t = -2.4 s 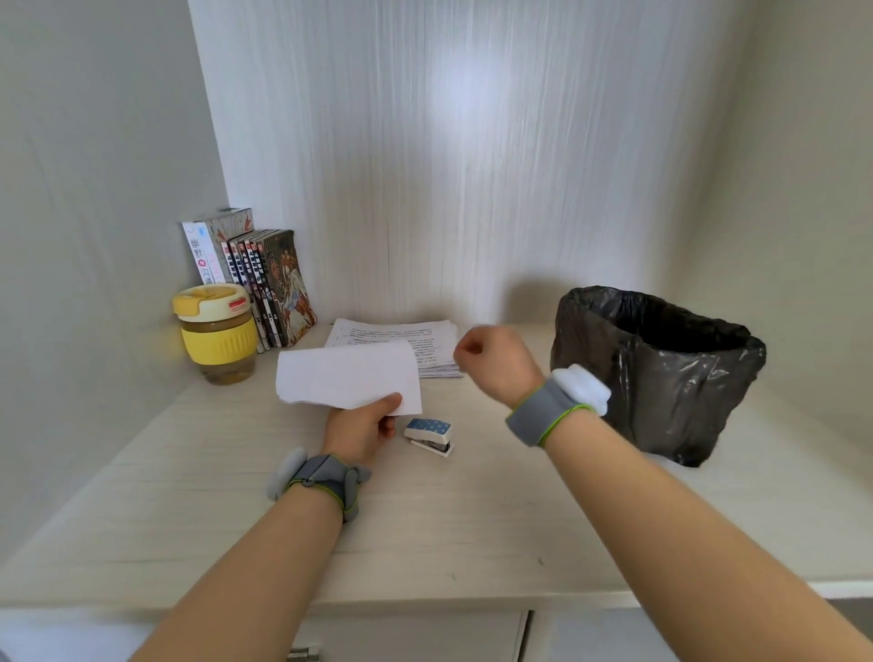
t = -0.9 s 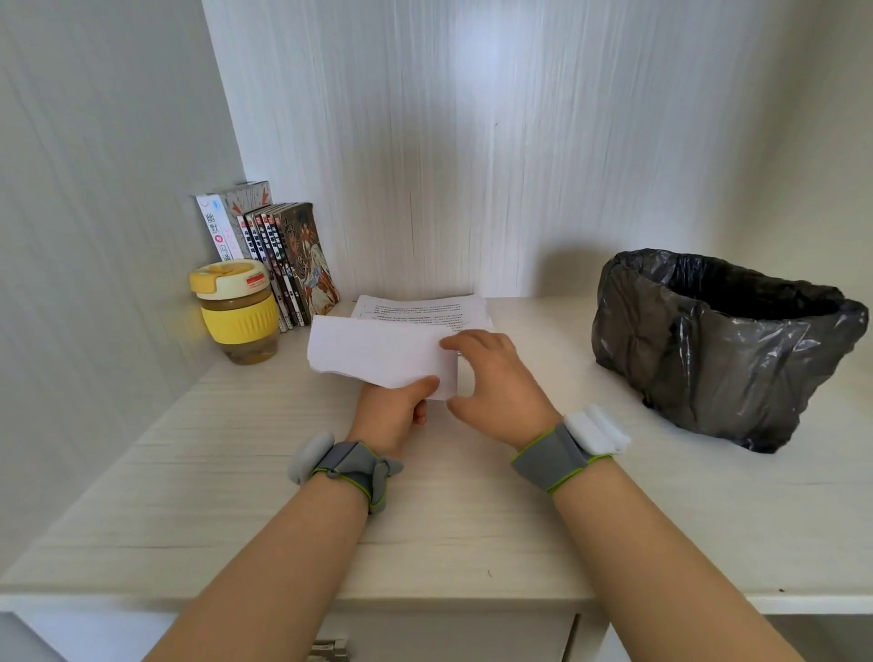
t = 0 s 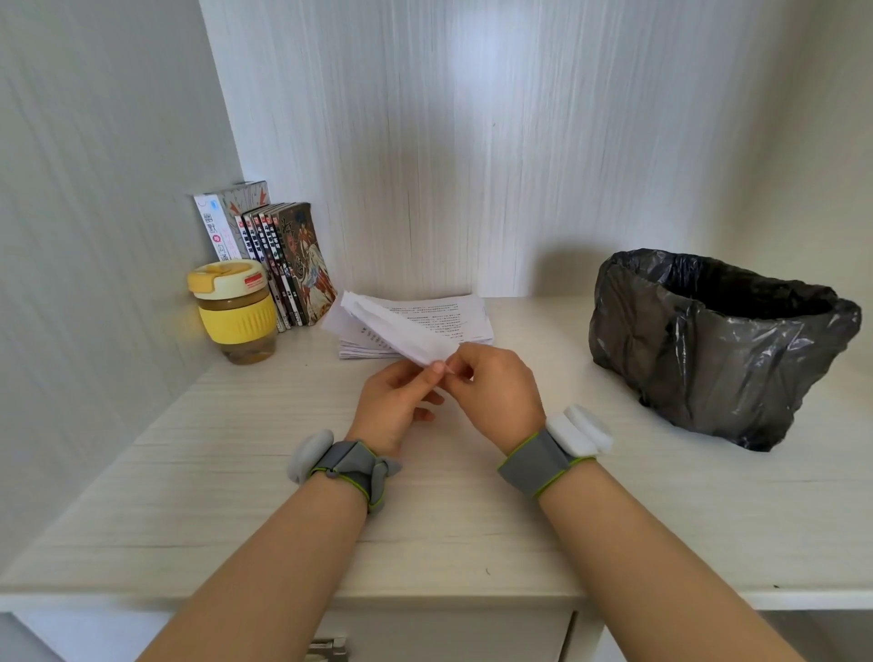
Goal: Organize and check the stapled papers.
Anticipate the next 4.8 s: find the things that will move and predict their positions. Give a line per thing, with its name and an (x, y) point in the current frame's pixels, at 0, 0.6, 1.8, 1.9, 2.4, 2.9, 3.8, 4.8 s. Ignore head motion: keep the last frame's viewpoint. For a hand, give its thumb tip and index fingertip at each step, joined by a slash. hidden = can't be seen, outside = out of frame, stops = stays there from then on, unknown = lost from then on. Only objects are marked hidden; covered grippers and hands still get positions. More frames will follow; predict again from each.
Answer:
printed contents sheet: (402, 332) (506, 304) (461, 327) (517, 311) (602, 321) (537, 383) stops
printed text sheet: hidden hidden (399, 311) (447, 296) (526, 323) (504, 344) stops
printed text sheet: (352, 325) (382, 354) (396, 365) (401, 358) (376, 355) (389, 348) (441, 320) (469, 344)
left hand: (440, 360)/(447, 366) (406, 364)/(401, 346) (433, 359)/(429, 369) (431, 360)/(422, 363) (376, 361)/(362, 344) (382, 361)/(375, 330) (405, 371)/(384, 360) (379, 357)/(378, 350)
right hand: (439, 365)/(446, 374) (528, 324)/(534, 325) (457, 354)/(466, 393) (517, 326)/(524, 359) (565, 351)/(580, 325) (498, 341)/(524, 291) (509, 348)/(501, 344) (567, 348)/(546, 337)

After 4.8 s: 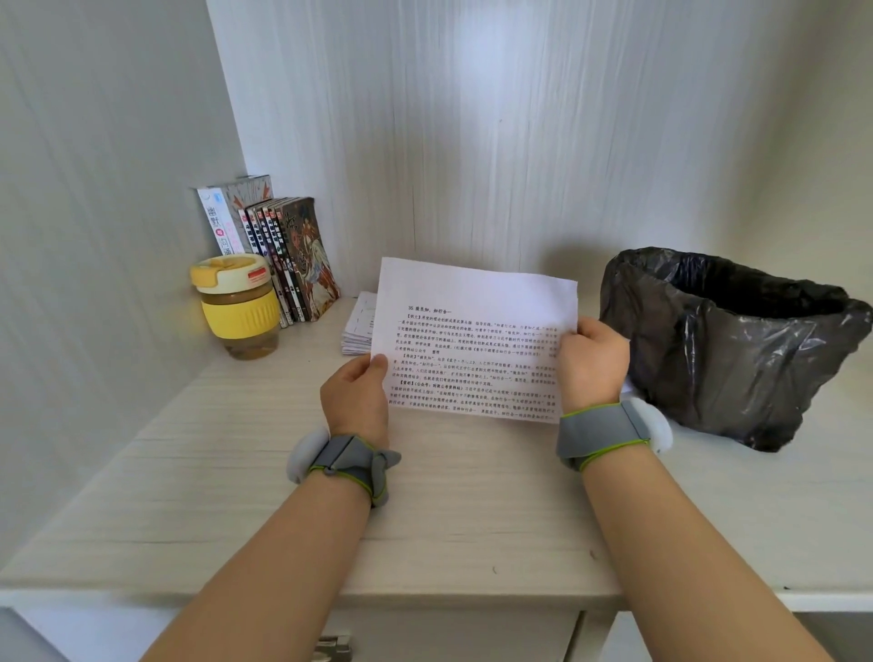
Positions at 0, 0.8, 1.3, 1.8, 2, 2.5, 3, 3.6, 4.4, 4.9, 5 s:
printed text sheet: (510, 342) (510, 342) (532, 343) (535, 264) (549, 241) (475, 288) (464, 315) (458, 335) (463, 337) (472, 330) (472, 332)
printed text sheet: (475, 341) (421, 369) (426, 368) (409, 352) (370, 344) (366, 342) (341, 326) (338, 319) (342, 319) (354, 314) (354, 315)
left hand: (383, 354)/(383, 346) (357, 375)/(345, 364) (367, 389)/(374, 398) (341, 386)/(348, 369) (328, 383)/(321, 363) (340, 380)/(341, 345) (340, 372)/(331, 334) (353, 368)/(363, 342) (350, 367)/(366, 348) (382, 339)/(381, 340) (375, 344)/(373, 338)
right hand: (574, 346)/(552, 334) (581, 348)/(571, 335) (555, 363)/(559, 374) (577, 319)/(563, 291) (587, 314)/(580, 287) (564, 338)/(556, 303) (566, 340)/(542, 312) (569, 340)/(539, 318) (554, 330)/(570, 287) (558, 330)/(555, 306) (556, 329)/(555, 307)

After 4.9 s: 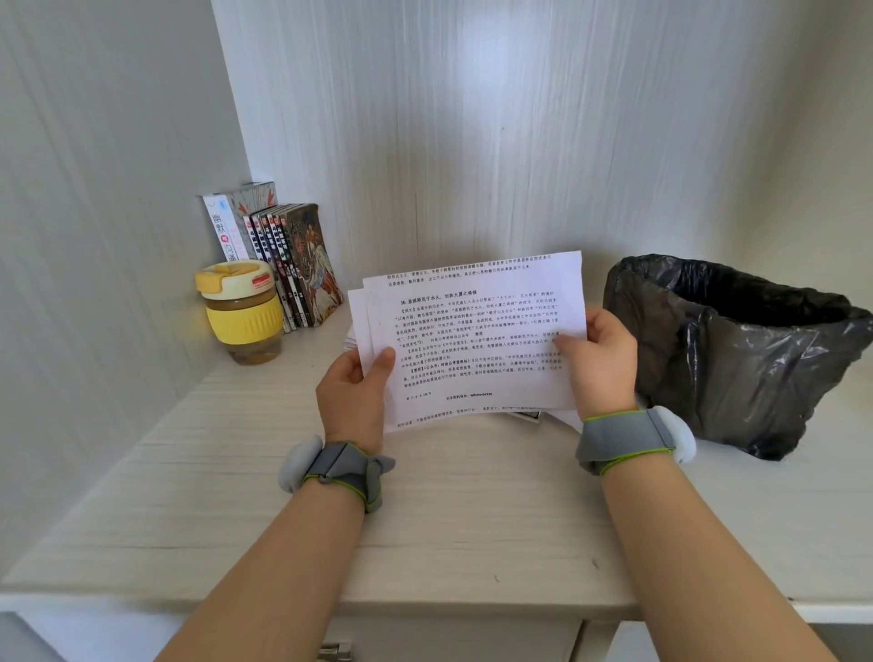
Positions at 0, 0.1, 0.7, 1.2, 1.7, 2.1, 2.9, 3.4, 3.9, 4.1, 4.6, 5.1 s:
printed contents sheet: (565, 416) (565, 416) (565, 416) (565, 416) (565, 416) (565, 416) (553, 354) (446, 335) (446, 362) (450, 362) (468, 348) (474, 345)
printed text sheet: (475, 337) (474, 339) (456, 354) (447, 346) (437, 345) (409, 331) (384, 326) (404, 312) (409, 286) (414, 283) hidden hidden
left hand: (385, 345)/(384, 346) (378, 350)/(376, 344) (358, 353)/(364, 345) (335, 353)/(345, 343) (341, 367)/(344, 358) (330, 372)/(324, 364) (313, 376)/(304, 367) (346, 368)/(340, 358) (360, 364)/(358, 353) (359, 363)/(357, 353) (379, 360)/(379, 349) (383, 365)/(382, 340)
right hand: (560, 337)/(557, 313) (558, 336)/(558, 314) (551, 338)/(542, 330) (541, 330)/(544, 328) (562, 351)/(547, 332) (552, 396)/(556, 395) (584, 373)/(586, 374) (531, 349)/(517, 325) (537, 359)/(516, 333) (538, 357)/(519, 337) (550, 334)/(555, 320) (559, 337)/(573, 342)

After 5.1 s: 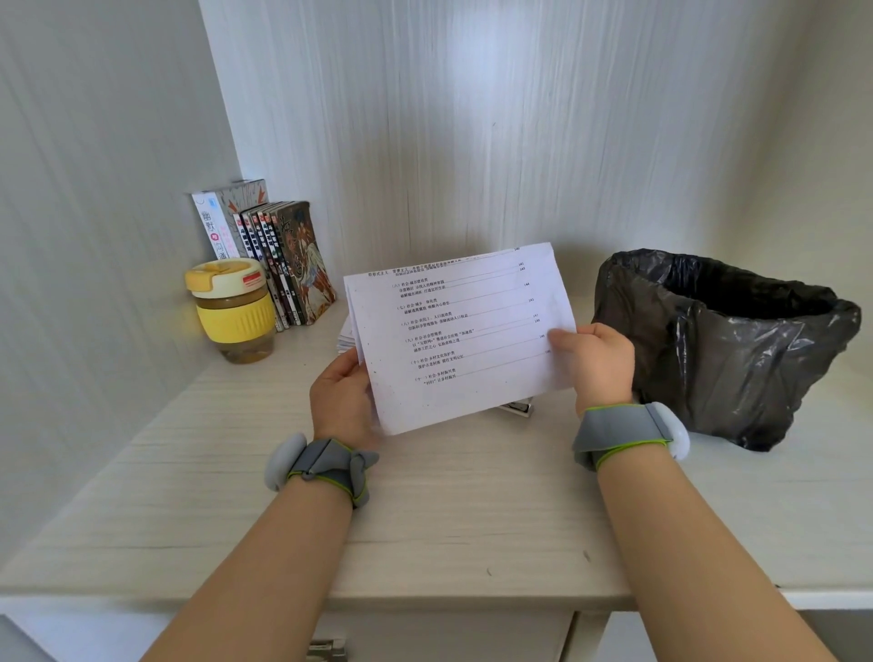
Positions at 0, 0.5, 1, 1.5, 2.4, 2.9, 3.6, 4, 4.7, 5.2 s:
printed contents sheet: (461, 338) (470, 328) (467, 332) (427, 347) (429, 345) (434, 346) (443, 344) (443, 341) (484, 328) (483, 328)
left hand: (376, 362)/(374, 337) (384, 367)/(382, 340) (382, 356)/(387, 341) (333, 371)/(341, 360) (326, 357)/(339, 347) (332, 364)/(338, 350) (340, 359)/(349, 342) (346, 369)/(356, 356) (383, 366)/(393, 358) (381, 368)/(385, 352)
right hand: (550, 332)/(564, 336) (552, 324)/(569, 331) (552, 321)/(566, 327) (509, 358)/(493, 328) (495, 338)/(489, 329) (499, 342)/(493, 334) (528, 313)/(512, 307) (512, 350)/(504, 344) (547, 344)/(543, 331) (552, 343)/(546, 339)

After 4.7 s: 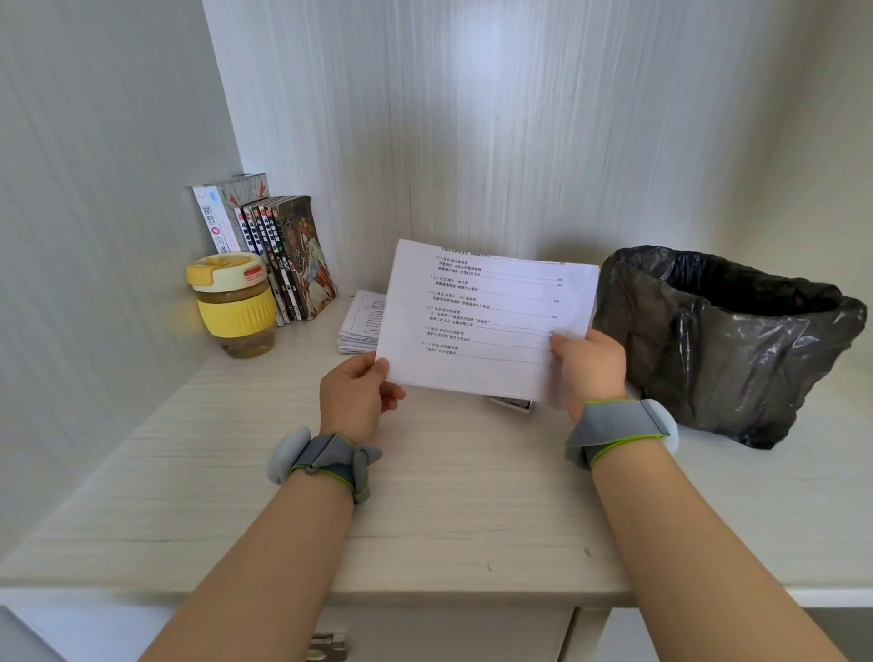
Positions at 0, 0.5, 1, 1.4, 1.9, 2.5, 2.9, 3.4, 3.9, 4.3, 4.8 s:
printed contents sheet: (486, 324) (485, 324) (475, 359) (476, 360) (408, 313) (467, 316) (468, 323) (486, 309) (455, 302) (456, 308) (451, 317)
left hand: (384, 361)/(394, 354) (382, 364)/(387, 347) (411, 357)/(424, 356) (417, 364)/(428, 362) (366, 343)/(373, 340) (378, 340)/(392, 338) (384, 355)/(381, 330) (412, 371)/(397, 332) (400, 373)/(402, 351) (406, 380)/(410, 346) (414, 378)/(420, 356)
right hand: (549, 340)/(545, 327) (555, 340)/(548, 336) (556, 345)/(550, 354) (559, 339)/(553, 353) (520, 323)/(513, 343) (507, 362)/(501, 352) (518, 355)/(505, 344) (535, 330)/(525, 318) (508, 329)/(499, 305) (497, 344)/(485, 326) (515, 334)/(511, 319)

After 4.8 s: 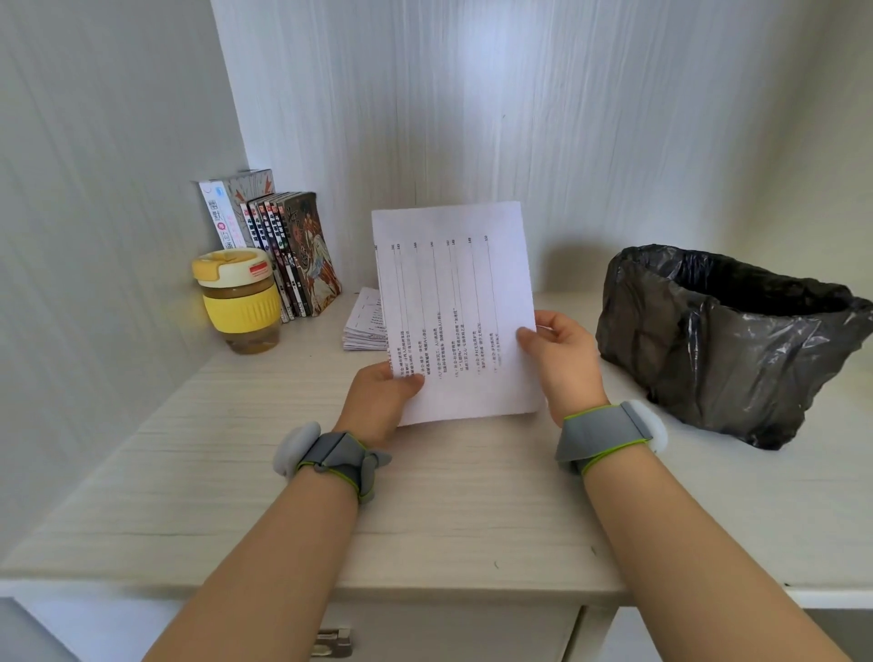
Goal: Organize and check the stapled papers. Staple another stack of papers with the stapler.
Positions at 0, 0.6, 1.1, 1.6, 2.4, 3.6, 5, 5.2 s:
printed contents sheet: (457, 314) (424, 300) (403, 300) (380, 299) (368, 284) (409, 296) (374, 302) (349, 297)
small blue and white stapler: (519, 394) (519, 394) (519, 394) (510, 393) (451, 400) (428, 387) (440, 389) (441, 392)
left hand: (420, 375)/(426, 353) (408, 357)/(413, 349) (399, 353)/(402, 348) (384, 351)/(385, 348) (380, 340)/(382, 337) (397, 357)/(407, 357) (382, 353)/(387, 349) (369, 346)/(373, 347)
right hand: (522, 332)/(518, 317) (505, 350)/(501, 336) (510, 335)/(500, 343) (528, 385)/(492, 378) (440, 407)/(450, 404) (416, 393)/(425, 384) (430, 398)/(440, 390) (430, 402)/(443, 389)

